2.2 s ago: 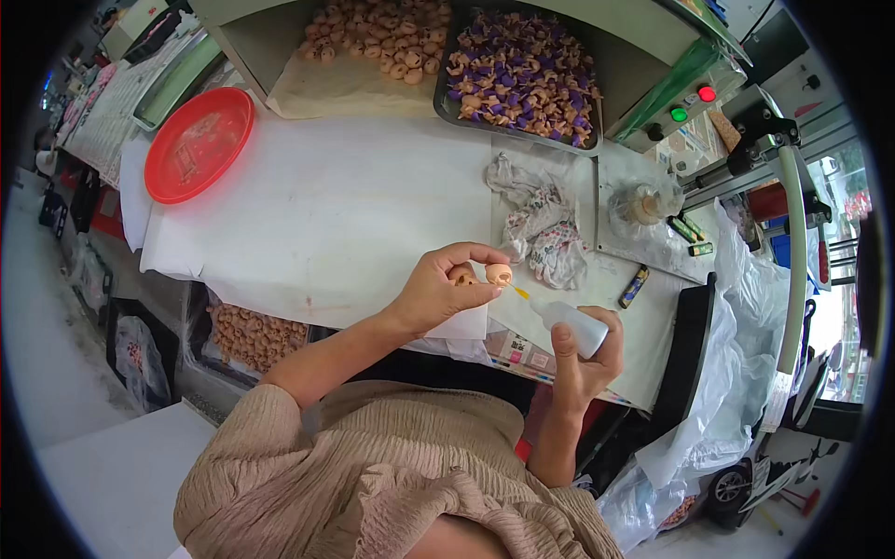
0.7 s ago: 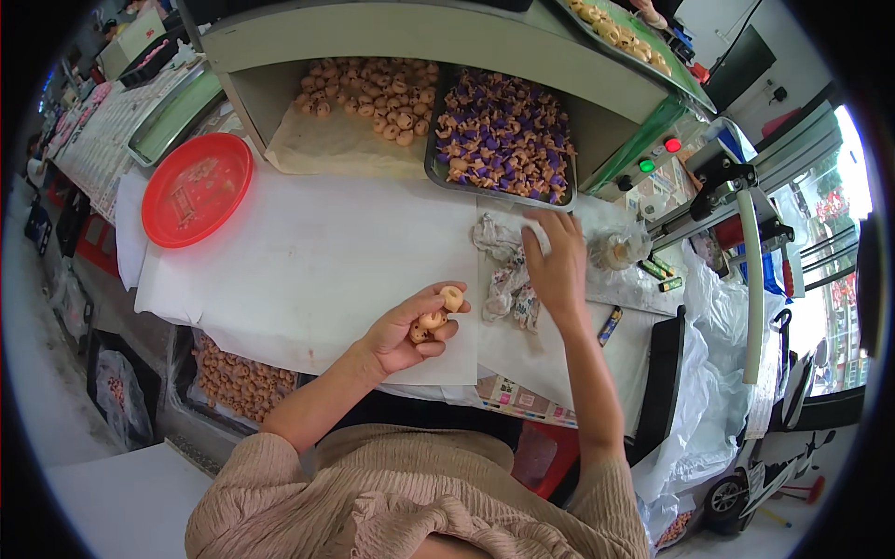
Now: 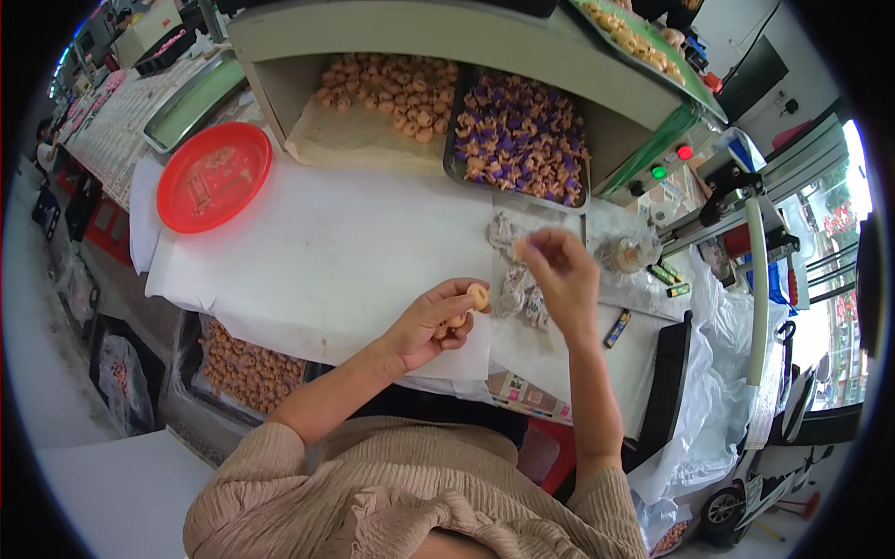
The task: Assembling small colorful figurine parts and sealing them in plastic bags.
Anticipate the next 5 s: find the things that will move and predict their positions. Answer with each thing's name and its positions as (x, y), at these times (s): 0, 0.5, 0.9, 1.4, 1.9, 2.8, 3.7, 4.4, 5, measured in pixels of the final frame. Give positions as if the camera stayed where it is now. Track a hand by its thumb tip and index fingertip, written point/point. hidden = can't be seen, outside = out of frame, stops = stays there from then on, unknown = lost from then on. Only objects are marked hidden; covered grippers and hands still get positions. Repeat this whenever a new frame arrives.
long white press lever: (759, 286) (759, 286) (759, 286) (759, 286) (767, 118) (743, 138) (743, 138) (744, 130) (750, 308)
peach figurine head: (477, 296) (528, 322) (534, 324) (515, 301) (533, 332) (564, 345) (673, 280) (674, 286) hidden
purple and peach figurine body: (522, 247) (542, 325) (549, 324) (526, 286) (538, 315) (569, 326) (669, 270) (675, 279) hidden
peach figurine head: (456, 319) (502, 325) (511, 330) (502, 325) (509, 355) (547, 362) hidden hidden (623, 279)
peach figurine head: hidden hidden hidden (485, 341) (496, 374) (535, 377) hidden hidden (606, 299)
left hand: (467, 298)/(483, 288) (530, 331)/(534, 313) (537, 336)/(540, 315) (504, 293)/(523, 296) (516, 325)/(540, 330) (559, 344)/(568, 335) (676, 286)/(671, 270) (668, 293)/(669, 273) (626, 264)/(630, 276)
right hand: (530, 251)/(535, 242) (550, 331)/(552, 318) (553, 331)/(556, 316) (721, 302)/(722, 287) (812, 145)/(806, 130) (734, 373)/(740, 364) (738, 418)/(741, 409) (794, 190)/(799, 178) (770, 371)/(785, 353)

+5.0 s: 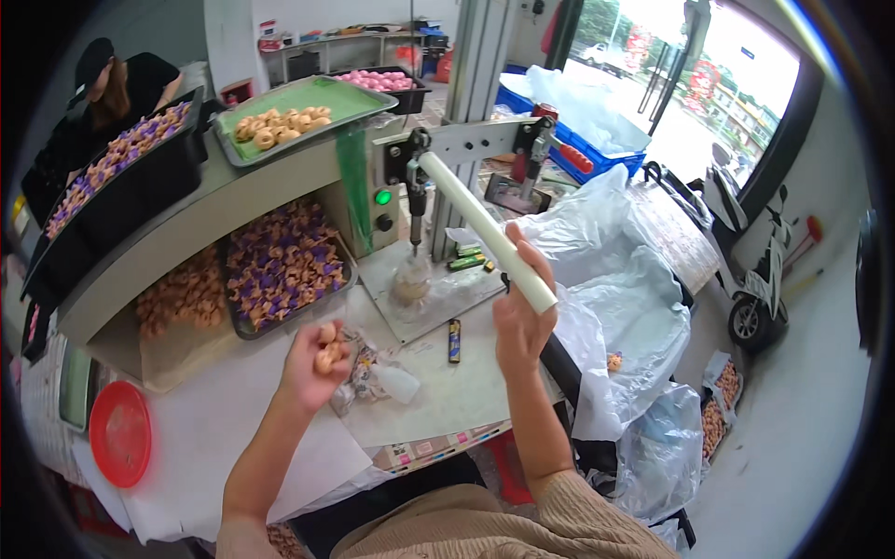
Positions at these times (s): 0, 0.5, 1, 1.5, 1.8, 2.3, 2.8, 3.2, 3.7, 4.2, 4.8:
white glue bottle with yellow nozzle: (396, 382) (396, 382) (403, 381) (410, 398) (403, 402) (400, 406) (410, 410) (411, 408) (411, 407) (390, 372) (388, 397)
long white press lever: (487, 231) (486, 204) stops
peach figurine head: (327, 334) (295, 404) (268, 422) (281, 425) (291, 426) (292, 424) (294, 423) (296, 422) (296, 422) (269, 422) (242, 423)
peach figurine head: (324, 361) (288, 433) (265, 447) hidden hidden hidden (286, 433) (287, 433) (287, 433) hidden hidden
left hand: (316, 323)/(335, 325) (289, 408)/(295, 387) (267, 429)/(268, 408) (276, 430)/(281, 411) (285, 431)/(290, 413) (286, 430)/(292, 412) (293, 431)/(293, 414) (296, 433)/(294, 412) (295, 431)/(294, 411) (263, 430)/(271, 413) (239, 432)/(238, 412)
right hand: (489, 297)/(502, 256) (372, 398)/(373, 376) (353, 405)/(356, 387) (331, 426)/(345, 404) (315, 431)/(333, 409) (316, 431)/(333, 412) (326, 432)/(338, 413) unknown

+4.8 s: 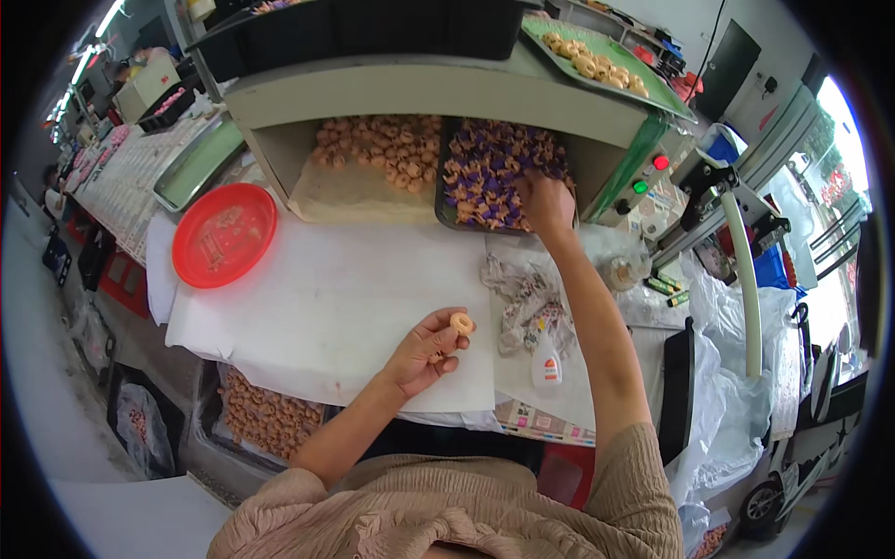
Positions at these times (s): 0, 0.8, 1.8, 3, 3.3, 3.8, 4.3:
assembled purple and peach figurine: hidden hidden hidden (649, 283) (675, 300) hidden hidden
peach figurine head: hidden hidden hidden (647, 285) (673, 303) hidden hidden
purple and peach figurine body: hidden hidden hidden (651, 279) (678, 297) hidden hidden
peach figurine head: (461, 324) (483, 334) (502, 362) (512, 351) (534, 360) (538, 342) (627, 301)
purple and peach figurine body: hidden (503, 332) (515, 358) (515, 337) (536, 345) (535, 327) (628, 287)
left hand: (454, 332)/(461, 310) (473, 337)/(484, 323) (500, 363)/(502, 358) (511, 354)/(517, 341) (531, 363)/(536, 349) (535, 343)/(542, 332) (628, 300)/(625, 297)
right hand: (523, 188)/(531, 183) (502, 341)/(504, 322) (514, 370)/(519, 350) (650, 296)/(660, 286) (674, 309)/(686, 300) (725, 430)/(726, 431) (715, 413)/(725, 387)

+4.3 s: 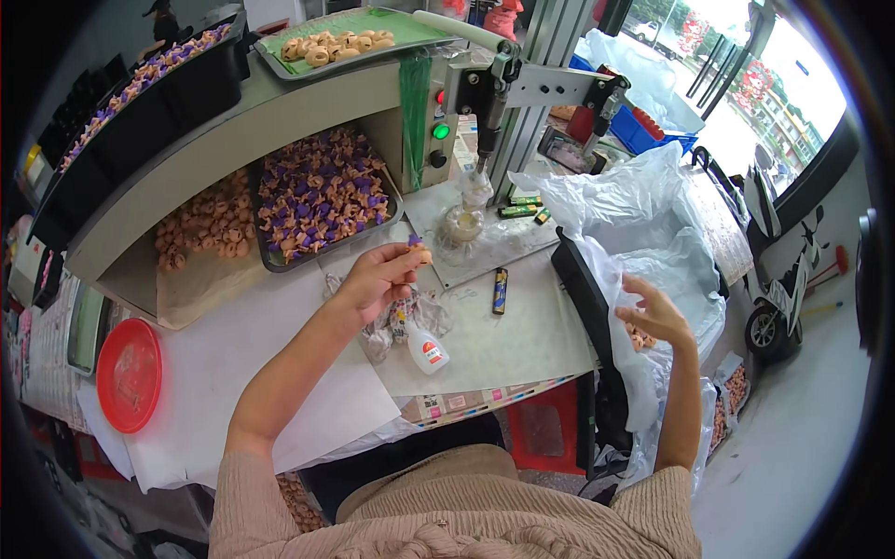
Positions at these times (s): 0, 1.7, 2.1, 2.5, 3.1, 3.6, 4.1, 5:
white glue bottle with yellow nozzle: (427, 349) (427, 349) (427, 349) (427, 349) (416, 337) (403, 360) (396, 368) (401, 371)
long white press lever: (459, 28) (462, 25) (580, 67) (562, 149) stops
peach figurine head: (421, 256) (469, 218) (464, 224) hidden hidden hidden hidden hidden
purple and peach figurine body: (414, 242) (467, 209) hidden hidden hidden hidden hidden hidden
peach figurine head: hidden hidden hidden (395, 264) (301, 366) (295, 371) (305, 373) (311, 372)
left hand: (417, 255)/(420, 252) (468, 224)/(460, 210) (465, 229)/(458, 213) (406, 259)/(411, 247) (291, 372)/(300, 348) (286, 379)/(299, 358) (284, 369)/(311, 361) (295, 374)/(312, 358)
right hand: (619, 312)/(621, 277) (516, 44)/(514, 23) outside (515, 288)/(521, 257) (372, 357)/(378, 329) (336, 384)/(354, 355) (334, 392)/(346, 363) (345, 389)/(359, 363)

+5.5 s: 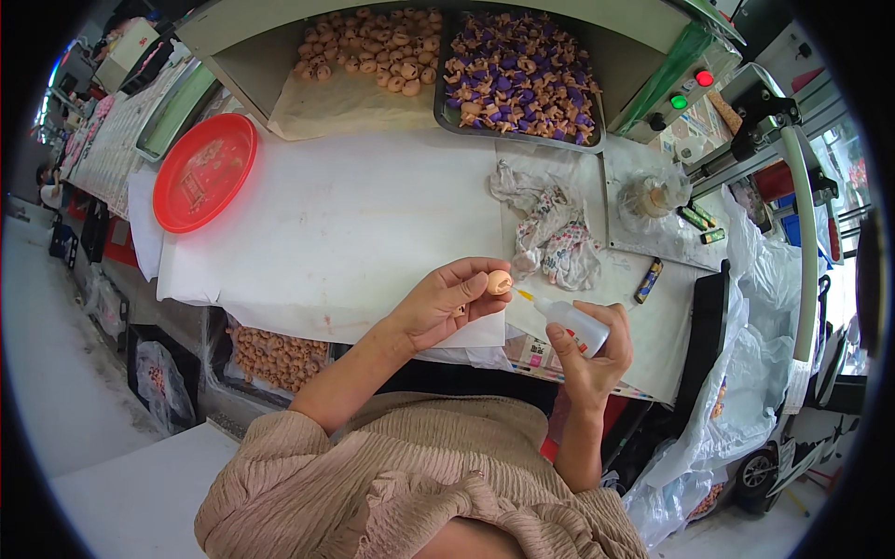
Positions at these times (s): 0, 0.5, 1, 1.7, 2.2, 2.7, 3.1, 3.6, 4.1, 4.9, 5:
white glue bottle with yellow nozzle: (576, 327) (584, 321) (581, 267) (587, 286) stops
peach figurine head: (499, 282) (499, 282) (434, 254) (413, 271) (439, 255) (482, 272) (488, 285) (504, 297) (526, 287) (541, 307) (529, 302)
purple and peach figurine body: hidden hidden hidden hidden (504, 165) (525, 270) (505, 272) (516, 283) (542, 274) (545, 287) (532, 282)
left hand: (482, 275)/(504, 264) (481, 269)/(505, 268) (417, 257)/(444, 234) (391, 275)/(428, 252) (422, 257)/(456, 238) (467, 270)/(492, 256) (478, 284)/(498, 269) (488, 293)/(507, 286) (507, 283)/(523, 277) (540, 312)/(549, 289) (524, 307)/(530, 283)
right hand: (548, 327)/(578, 309) (559, 320)/(585, 307) (562, 269)/(582, 256) (512, 78)/(505, 55) (514, 164)/(506, 153) (524, 276)/(519, 253) (501, 278)/(507, 267) (521, 286)/(523, 283) (576, 274)/(572, 265) (832, 202)/(835, 187) (761, 233)/(766, 221)

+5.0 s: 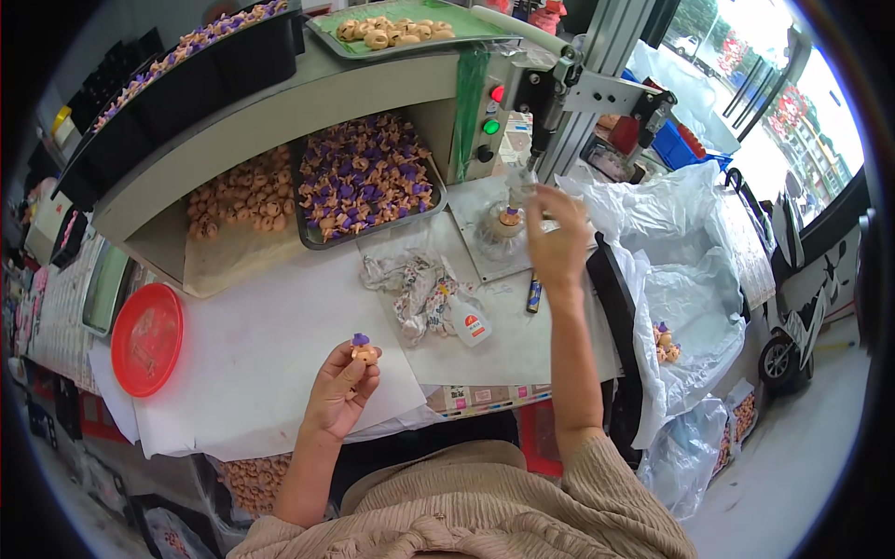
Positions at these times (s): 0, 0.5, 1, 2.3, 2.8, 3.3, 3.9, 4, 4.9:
white glue bottle with yellow nozzle: (468, 321) (468, 321) (468, 321) (468, 321) (468, 321) (464, 316) (489, 336) (492, 338) (475, 350)
long white press lever: (520, 28) (520, 28) (520, 28) (528, 31) (630, 148) (619, 162) stops
peach figurine head: (509, 218) (533, 233) hidden hidden hidden hidden hidden hidden hidden
purple and peach figurine body: (512, 211) (540, 229) hidden hidden hidden hidden hidden hidden hidden
peach figurine head: (365, 355) (387, 361) (349, 338) (520, 223) (494, 218) hidden hidden hidden hidden
purple and peach figurine body: (361, 341) (384, 347) (345, 324) (517, 213) hidden hidden hidden hidden hidden
peach figurine head: hidden hidden hidden hidden hidden (361, 312) (359, 349) (362, 354) (368, 351)
left hand: (360, 360)/(362, 342) (378, 367)/(381, 347) (341, 342)/(345, 322) (518, 229)/(514, 209) (494, 224)/(485, 204) (357, 300)/(364, 291) (354, 349)/(361, 337) (356, 354)/(365, 340) unknown
right hand: (538, 198)/(540, 185) (532, 242)/(524, 229) (680, 351)/(682, 336) (577, 67)/(588, 34) (703, 191)/(661, 169) (429, 330)/(440, 299) (425, 349)/(442, 328) (426, 353)/(447, 332) (410, 359)/(429, 342)

